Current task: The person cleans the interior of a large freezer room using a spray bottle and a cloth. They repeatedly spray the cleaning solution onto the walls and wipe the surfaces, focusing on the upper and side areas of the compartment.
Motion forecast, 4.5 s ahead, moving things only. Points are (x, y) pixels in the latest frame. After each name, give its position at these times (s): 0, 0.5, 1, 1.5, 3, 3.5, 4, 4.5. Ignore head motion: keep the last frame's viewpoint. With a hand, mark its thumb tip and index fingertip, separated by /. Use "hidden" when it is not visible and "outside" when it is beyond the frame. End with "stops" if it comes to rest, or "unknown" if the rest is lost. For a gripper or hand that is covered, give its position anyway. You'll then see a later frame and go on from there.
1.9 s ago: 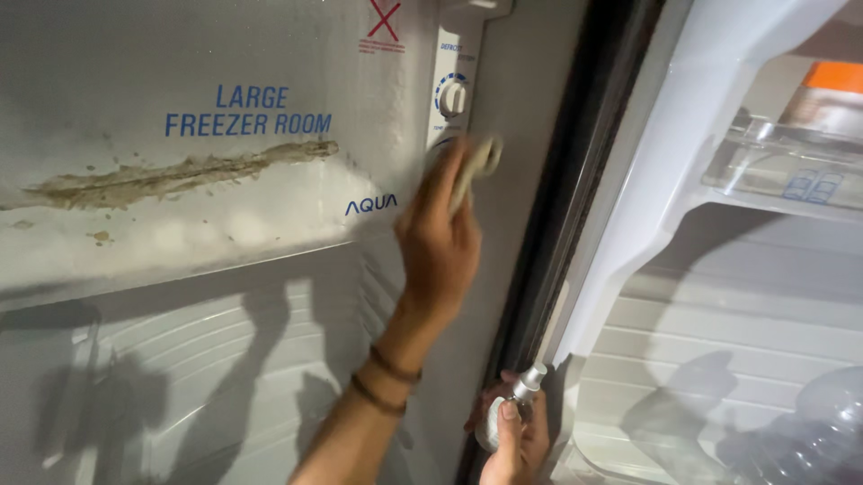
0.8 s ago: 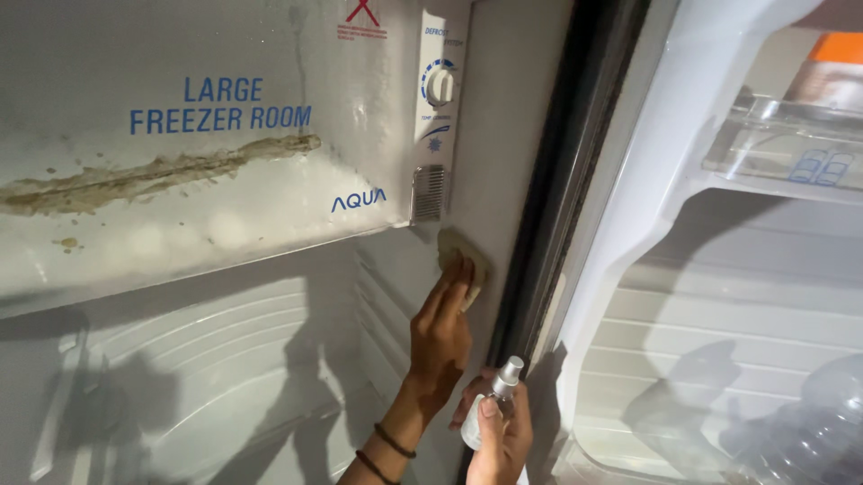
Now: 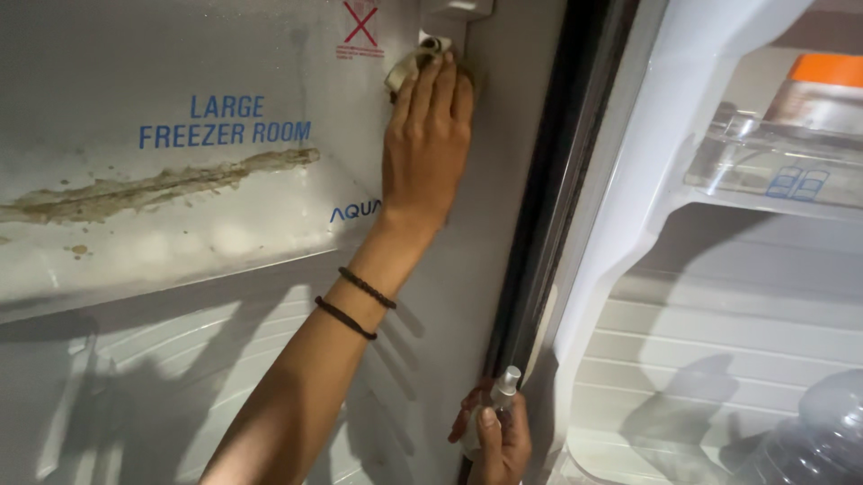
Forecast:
beige cleaning cloth: (421, 67) outside outside outside outside outside (455, 24) outside
small clear spray bottle: (489, 414) (488, 429) (495, 396) (477, 341) (474, 353) (483, 363) stops
left hand: (453, 109)/(458, 73) (420, 18)/outside outside (502, 15)/outside (482, 13)/outside outside (475, 82)/(502, 38) (482, 63)/(495, 34)
right hand: (486, 407)/(482, 387) (488, 417)/(483, 395) (492, 390)/(482, 361) (472, 335)/(463, 305) (462, 347)/(449, 325) (475, 351)/(462, 325) stops

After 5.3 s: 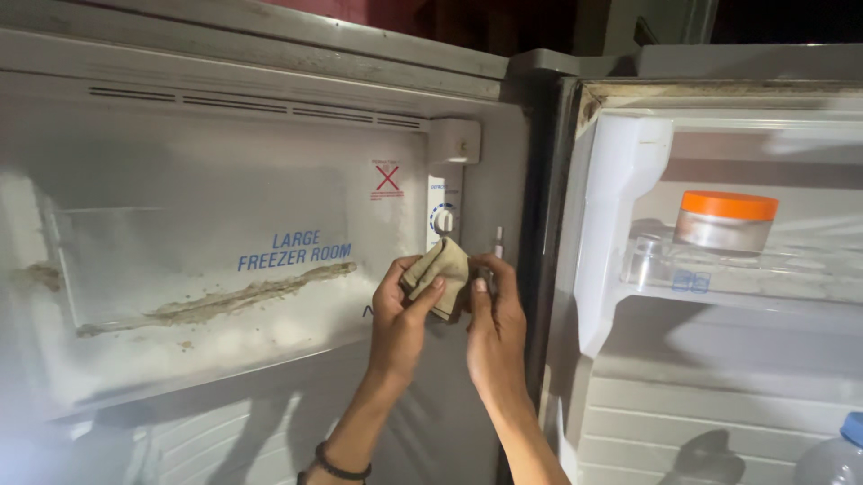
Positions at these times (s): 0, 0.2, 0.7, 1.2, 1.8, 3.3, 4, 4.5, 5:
beige cleaning cloth: (440, 273) (430, 276) (467, 288) (465, 291) (485, 178) (459, 180) (439, 174) (453, 140) (429, 146)
small clear spray bottle: (495, 269) (466, 277) (439, 272) (434, 273) (395, 270) (379, 280) (374, 286) stops
left hand: (439, 276)/(439, 262) (433, 302)/(434, 273) (422, 321)/(451, 297) (429, 278)/(451, 270) (387, 231)/(403, 229) (372, 243)/(387, 234) (366, 244)/(381, 236) stops
right hand: (479, 284)/(473, 263) (433, 292)/(455, 255) (446, 293)/(438, 291) (458, 286)/(445, 292) (472, 184)/(484, 165) (459, 191)/(469, 169) (443, 180)/(436, 158) (467, 143)/(460, 123) (441, 144)/(431, 139)

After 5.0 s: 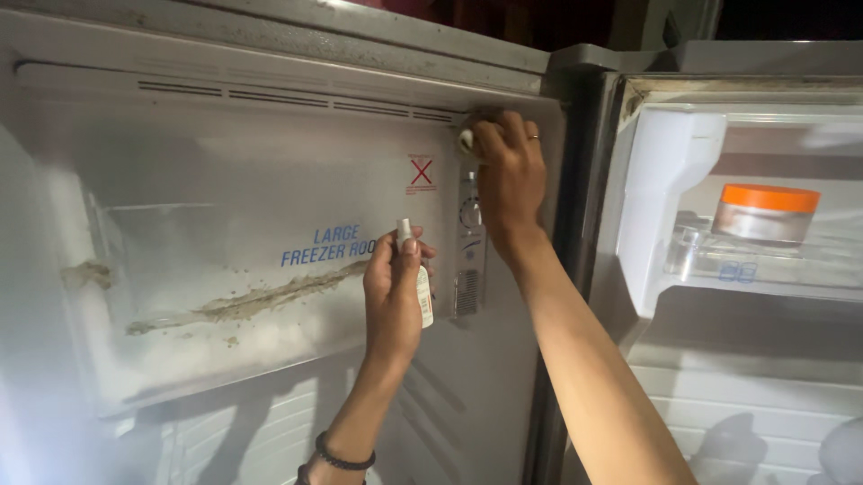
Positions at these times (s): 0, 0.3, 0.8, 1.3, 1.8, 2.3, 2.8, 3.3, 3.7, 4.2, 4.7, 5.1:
beige cleaning cloth: (472, 139) (469, 163) (465, 235) (470, 282) (450, 333) (460, 428) (453, 476) (435, 464) (411, 434) (450, 455) (455, 453) (430, 443)
small clear spray bottle: (419, 282) (411, 290) (391, 324) (375, 361) (386, 397) (430, 435) (423, 482) outside outside (477, 454) (478, 465) (457, 474)
left hand: (411, 242)/(424, 234) (403, 250)/(415, 239) (382, 286)/(397, 273) (362, 319)/(378, 309) (376, 363)/(392, 354) (429, 415)/(437, 412) (441, 465)/(441, 462) (424, 461)/(429, 462) (404, 432)/(405, 433) (438, 434)/(444, 433) (456, 458)/(447, 443) (436, 455)/(429, 440)
right hand: (484, 137)/(476, 131) (477, 186)/(460, 157) (466, 259)/(455, 229) (483, 305)/(475, 273) (464, 344)/(454, 323) (452, 431)/(447, 418) (463, 475)/(457, 461) outside/(432, 478) (453, 481)/(458, 460) (467, 458)/(458, 461) (462, 463)/(468, 455) outside/(444, 456)

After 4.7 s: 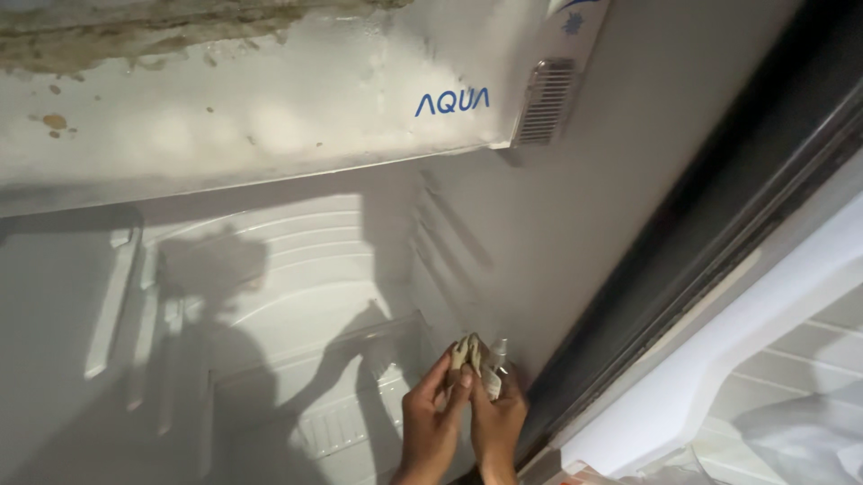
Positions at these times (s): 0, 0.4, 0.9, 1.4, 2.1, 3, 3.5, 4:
beige cleaning cloth: (467, 358) (434, 338) (414, 288) (426, 214) (417, 220) (426, 208) (413, 202) (428, 224)
small clear spray bottle: (495, 376) (464, 382) (490, 371) (480, 373) (484, 369) (488, 362) (477, 370) (481, 369)
left hand: (467, 374)/(457, 345) (439, 357)/(433, 332) (412, 287)/(406, 277) (417, 221)/(427, 211) (417, 215)/(421, 230) (422, 212)/(415, 206) (415, 208)/(413, 196) (428, 230)/(436, 218)
right hand: (473, 371)/(484, 358) (452, 395)/(450, 354) (481, 393)/(470, 350) (473, 396)/(462, 353) (477, 390)/(466, 354) (477, 373)/(473, 346) (465, 385)/(463, 356) (468, 382)/(466, 355)

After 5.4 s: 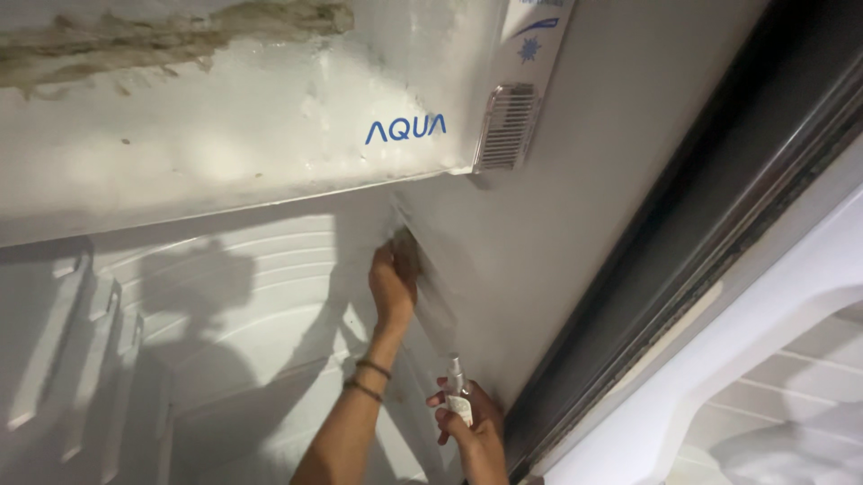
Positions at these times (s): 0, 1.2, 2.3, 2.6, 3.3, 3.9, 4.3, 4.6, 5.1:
beige cleaning cloth: (403, 249) (463, 313) (480, 305) (494, 393) (505, 405) (539, 251) (516, 372) (488, 402) (597, 237)
small clear spray bottle: (457, 397) (489, 399) (555, 477) outside outside outside (559, 483) stops
left hand: (402, 257)/(396, 244) (453, 327)/(452, 304) (472, 317)/(469, 294) (480, 395)/(486, 375) (496, 404)/(499, 385) (511, 254)/(529, 226) (488, 376)/(506, 360) (472, 407)/(482, 387) (554, 237)/(586, 207)
right hand: (444, 412)/(443, 383) (467, 406)/(473, 380) (518, 457)/(544, 443) (523, 464)/(553, 450) (532, 478)/(560, 462) (526, 478)/(552, 458) (520, 467)/(545, 448) stops

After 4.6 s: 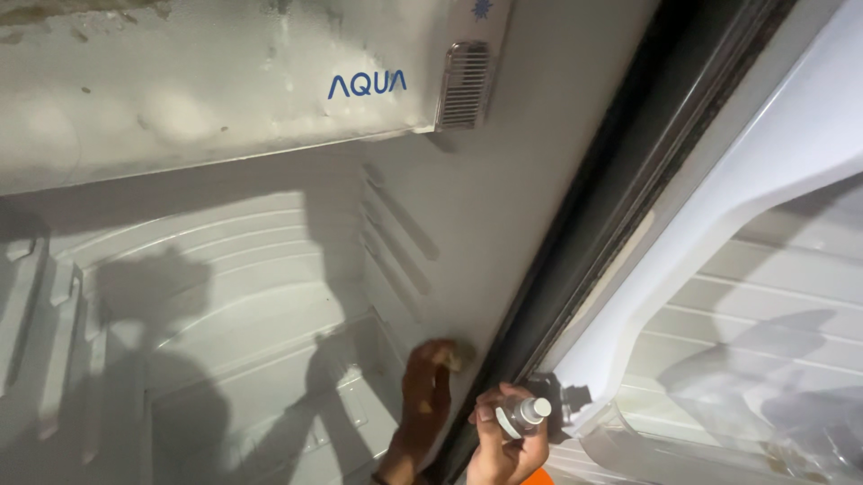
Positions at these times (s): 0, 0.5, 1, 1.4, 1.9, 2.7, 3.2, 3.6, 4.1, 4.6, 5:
beige cleaning cloth: (454, 357) (534, 184) (488, 353) (467, 323) (484, 278) (347, 247) (363, 246) (391, 286) (382, 306) (369, 259) (368, 277)
small clear spray bottle: (519, 416) (522, 417) (520, 426) (524, 434) (524, 424) (463, 374) (457, 366) (457, 361) (455, 366) stops
left hand: (441, 364)/(448, 343) (499, 189)/(522, 156) (474, 353)/(481, 339) (449, 322)/(455, 308) (462, 282)/(473, 261) (342, 246)/(337, 236) (348, 249)/(359, 235) (390, 294)/(385, 279) (380, 316)/(379, 299) (375, 265)/(367, 254) (378, 271)/(379, 280)
right hand: (486, 407)/(506, 389) (489, 408)/(509, 389) (487, 418)/(509, 397) (487, 422)/(511, 402) (489, 414)/(515, 396) (443, 381)/(450, 358) (437, 371)/(448, 351) (435, 367)/(446, 348) (435, 372)/(444, 354) stops

